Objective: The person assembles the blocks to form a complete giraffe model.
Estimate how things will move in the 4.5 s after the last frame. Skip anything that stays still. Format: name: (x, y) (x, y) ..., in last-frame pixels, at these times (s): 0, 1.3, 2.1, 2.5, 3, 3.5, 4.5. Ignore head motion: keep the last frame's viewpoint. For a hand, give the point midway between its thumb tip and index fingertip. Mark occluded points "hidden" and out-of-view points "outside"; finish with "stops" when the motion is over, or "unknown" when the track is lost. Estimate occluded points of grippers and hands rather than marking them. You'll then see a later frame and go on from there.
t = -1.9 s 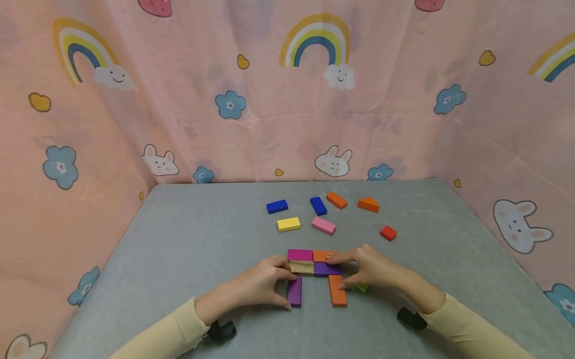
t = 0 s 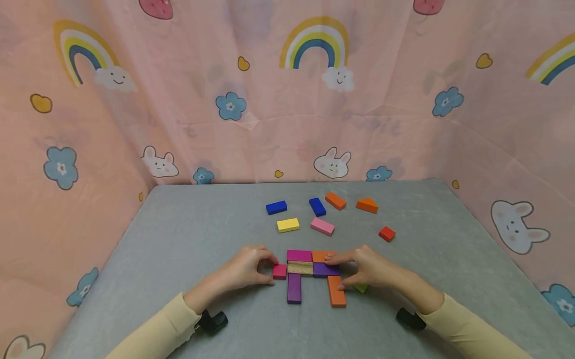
hot pink square block: (279, 271) (291, 308) (291, 311) stops
left hand: (285, 273) (296, 305) (295, 309) (294, 309) (296, 310) (297, 295) (310, 272)

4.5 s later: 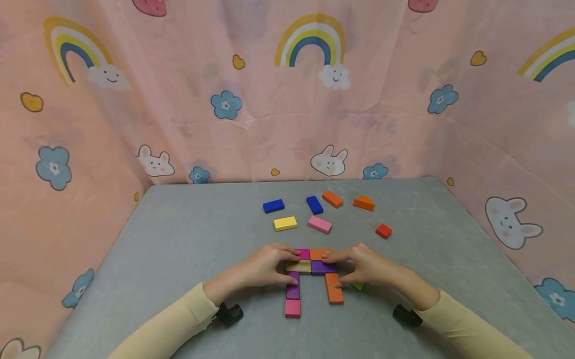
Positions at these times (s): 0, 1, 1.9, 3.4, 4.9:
lime green square block: (358, 285) (358, 285) (357, 282) (345, 311) (339, 311)
right hand: (335, 272) (366, 271) (366, 279) (358, 310) (355, 309)

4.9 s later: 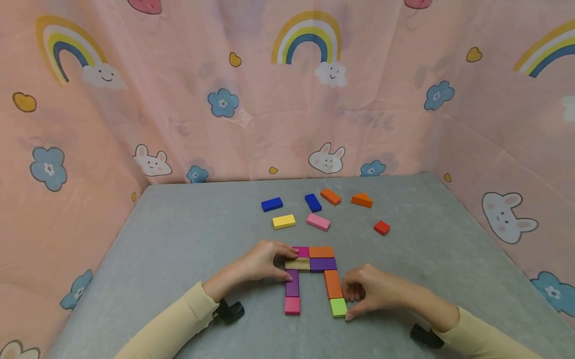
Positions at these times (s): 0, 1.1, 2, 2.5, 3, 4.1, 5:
light pink rectangular block: (318, 221) (318, 221) (316, 226) (315, 228) (315, 228) (341, 232) (342, 253)
right hand: (355, 305) (340, 226) (334, 230) (329, 223) (324, 224) (348, 233) (350, 254)

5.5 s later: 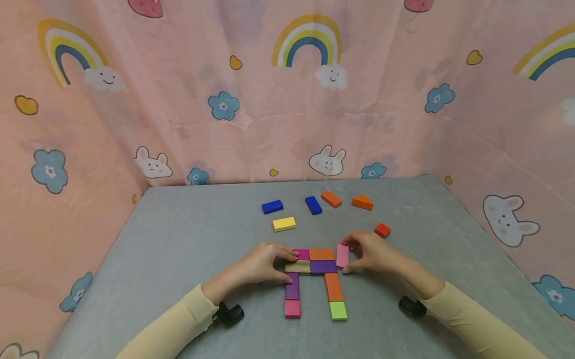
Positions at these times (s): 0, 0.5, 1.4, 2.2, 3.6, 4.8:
orange rectangular block: (332, 198) (332, 198) (332, 200) (331, 201) (342, 231) (343, 235)
right hand: (350, 257) (349, 227) (343, 204) (339, 198) (349, 229) (351, 232)

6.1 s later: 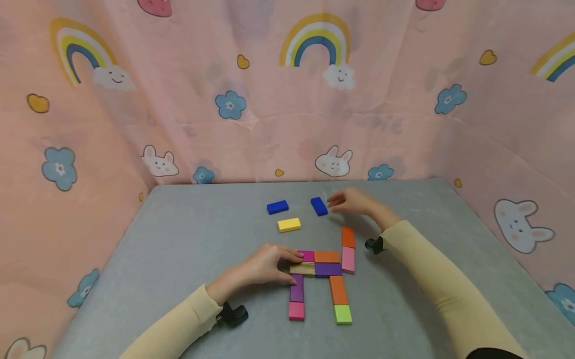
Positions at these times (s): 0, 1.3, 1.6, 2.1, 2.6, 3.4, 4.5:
blue rectangular block: (319, 206) (317, 206) (328, 205) (343, 214) (348, 218) stops
right hand: (336, 205) (326, 205) (336, 203) (350, 213) (355, 217) (355, 217) (353, 203)

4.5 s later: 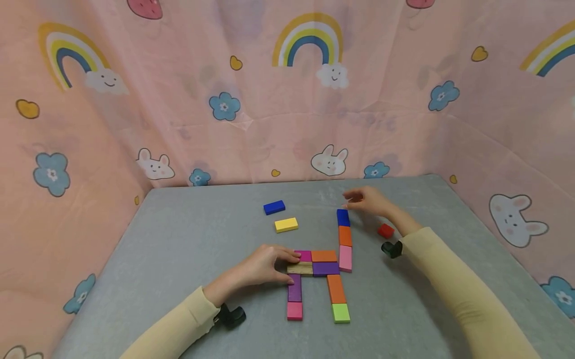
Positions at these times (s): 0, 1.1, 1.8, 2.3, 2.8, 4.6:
yellow rectangular block: (286, 225) (286, 229) (286, 230) (287, 226) (323, 203) (342, 201)
right hand: (349, 202) (307, 230) (295, 227) (297, 223) (332, 201) (350, 199)

